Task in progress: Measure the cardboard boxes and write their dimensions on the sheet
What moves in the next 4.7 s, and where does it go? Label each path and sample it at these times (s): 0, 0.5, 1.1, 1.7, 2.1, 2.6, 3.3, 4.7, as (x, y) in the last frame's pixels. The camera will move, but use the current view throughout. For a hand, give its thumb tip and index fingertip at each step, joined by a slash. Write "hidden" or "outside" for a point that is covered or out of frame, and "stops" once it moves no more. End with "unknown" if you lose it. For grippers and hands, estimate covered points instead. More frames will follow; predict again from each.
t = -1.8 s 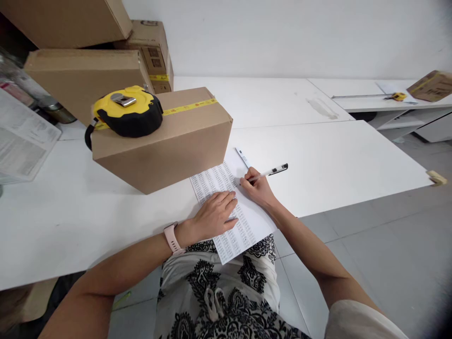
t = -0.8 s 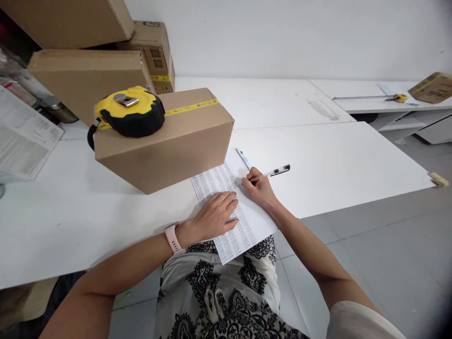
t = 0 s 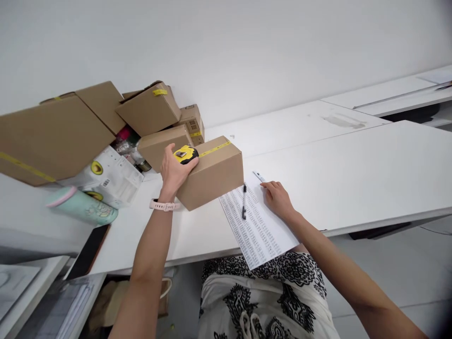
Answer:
brown cardboard box with yellow tape stripe: (210, 173) (210, 173) (210, 173) (209, 180) (211, 182) (208, 182) (197, 185) (197, 185)
yellow and black tape measure: (186, 155) (211, 201) (177, 213) (156, 187) (161, 177) (160, 175) (146, 184) (252, 249)
left hand: (198, 160)/(175, 145) (213, 209)/(203, 180) (181, 221)/(171, 199) (151, 175)/(158, 180) (160, 165)/(166, 170) (158, 164)/(163, 170) (142, 174)/(148, 181) (241, 243)/(244, 212)
right hand: (267, 192)/(259, 186) (242, 182)/(232, 183) (251, 170)/(251, 170) (240, 150)/(243, 154) (235, 153)/(236, 151) (235, 155)/(233, 154) (234, 156)/(237, 155) (200, 157)/(200, 153)

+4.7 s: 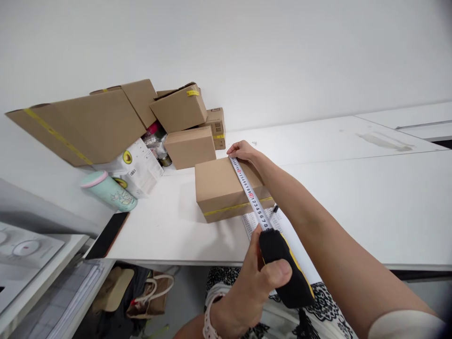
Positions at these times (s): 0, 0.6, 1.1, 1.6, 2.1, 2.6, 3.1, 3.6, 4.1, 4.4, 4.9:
brown cardboard box with yellow tape stripe: (232, 188) (232, 188) (232, 188) (232, 188) (246, 181) (246, 182) (242, 181) (237, 181) stops
yellow and black tape measure: (285, 268) (285, 269) (289, 271) (203, 260) (178, 218) (191, 200) (244, 253) (293, 271) (307, 275) (310, 276) (304, 269)
left hand: (289, 263)/(282, 226) (291, 264)/(285, 229) (297, 266)/(287, 232) (199, 283)/(198, 229) (163, 233)/(181, 197) (184, 200)/(193, 182) (235, 238)/(259, 230) (282, 251)/(304, 249) (305, 262)/(315, 252) (313, 264)/(318, 251) (316, 265)/(313, 252)
right hand: (229, 159)/(230, 155) (230, 163)/(231, 156) (230, 161)/(233, 155) (284, 140)/(279, 142) (268, 153)/(268, 148) (263, 152)/(268, 145) unknown

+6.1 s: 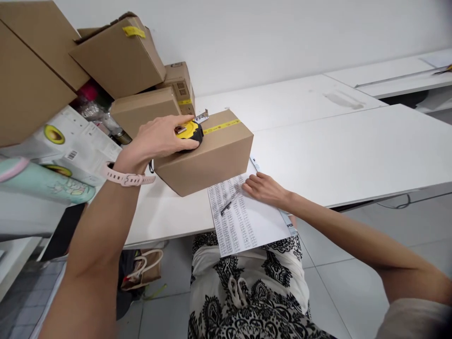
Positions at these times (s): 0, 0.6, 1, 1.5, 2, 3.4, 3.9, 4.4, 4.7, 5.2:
black and white pen: (230, 202) (274, 180) stops
left hand: (195, 141)/(191, 117) (235, 202)/(241, 202) stops

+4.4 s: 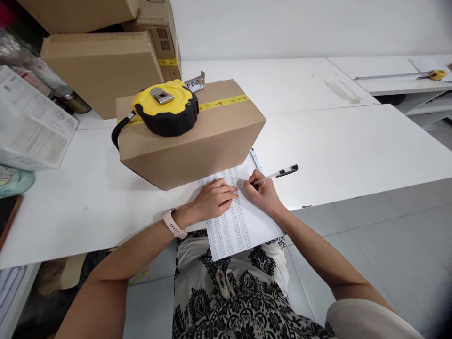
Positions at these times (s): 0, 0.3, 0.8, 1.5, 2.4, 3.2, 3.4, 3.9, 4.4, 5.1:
brown cardboard box with yellow tape stripe: (190, 136) (190, 136) (190, 136) (190, 136) (190, 136) (190, 136) (190, 136) (190, 136) (198, 135) (207, 146)
yellow and black tape measure: (166, 108) (166, 108) (166, 108) (166, 108) (166, 108) (166, 108) (165, 111) (125, 125) (25, 160) (97, 131)
black and white pen: (273, 175) (274, 176) (273, 175) (273, 176) (275, 174) (252, 200) stops
left hand: (232, 197)/(239, 198) (232, 197)/(239, 197) (232, 198)/(239, 198) (232, 198)/(239, 199) (232, 197)/(239, 198) (183, 142)/(164, 105) (189, 127)/(143, 71) unknown
right hand: (244, 183)/(251, 186) (244, 182)/(252, 186) (244, 183)/(252, 186) (245, 182)/(252, 186) (246, 181)/(253, 185) (259, 176)/(250, 165) (260, 167)/(258, 153) (250, 154)/(245, 139) (263, 131)/(258, 117) (254, 115)/(249, 117)

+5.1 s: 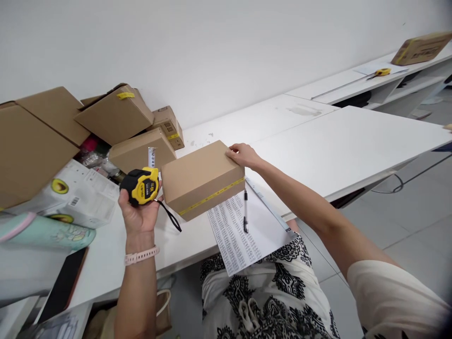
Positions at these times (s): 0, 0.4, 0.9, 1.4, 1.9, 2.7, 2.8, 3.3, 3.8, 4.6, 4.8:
yellow and black tape measure: (141, 186) (147, 189) (158, 180) (146, 187) (146, 183) (136, 190) (135, 189) (200, 262) (244, 221) (240, 225) (236, 227)
left hand: (130, 184)/(139, 173) (131, 185)/(145, 178) (145, 173)/(156, 170) (137, 178)/(145, 179) (135, 175)/(144, 178) (126, 179)/(136, 183) (125, 181)/(135, 184) (183, 280)/(211, 248) (235, 216)/(244, 205) (235, 218)/(241, 209) (227, 228)/(236, 209)
right hand: (227, 153)/(227, 154) (212, 135)/(207, 142) (215, 145)/(218, 147) (228, 148)/(229, 147) (226, 151)/(222, 149) (224, 151)/(222, 150) (225, 151)/(223, 148) (202, 132)/(207, 134) (192, 152)/(200, 152) (196, 151)/(202, 152) (190, 144)/(198, 148)

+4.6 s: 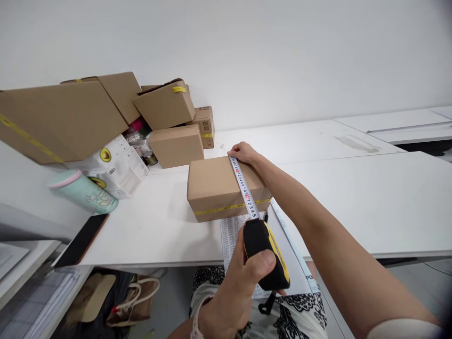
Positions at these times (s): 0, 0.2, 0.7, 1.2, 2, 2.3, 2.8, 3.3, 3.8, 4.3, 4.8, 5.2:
brown cardboard box with yellow tape stripe: (227, 188) (227, 188) (230, 187) (236, 187) (245, 180) (241, 187) stops
yellow and black tape measure: (266, 254) (261, 254) (178, 226) (148, 199) (215, 242) (257, 259) (289, 262) (298, 270) (252, 213) (220, 155) (224, 149) (219, 151)
black and white pen: (266, 217) (266, 217) (266, 217) (266, 217) (266, 217) (266, 217) hidden hidden hidden (263, 241) (310, 223) (296, 212)
left hand: (274, 250)/(274, 237) (262, 258)/(267, 234) (178, 233)/(178, 206) (134, 205)/(155, 177) (207, 241)/(218, 209) (257, 251)/(271, 240) (299, 255)/(297, 249) (311, 271)/(305, 257) (279, 246)/(237, 172) (231, 163)/(223, 145) (239, 160)/(230, 136) (259, 256)/(268, 237)
right hand: (229, 155)/(235, 158) (227, 147)/(233, 153) (279, 176)/(263, 182) (262, 150)/(270, 165) (269, 151)/(267, 142) (258, 139)/(251, 140) (245, 151)/(241, 153) (244, 153)/(241, 155) (279, 154)/(266, 152) (273, 223)/(269, 230) (278, 222)/(280, 227) (271, 213)/(276, 216)

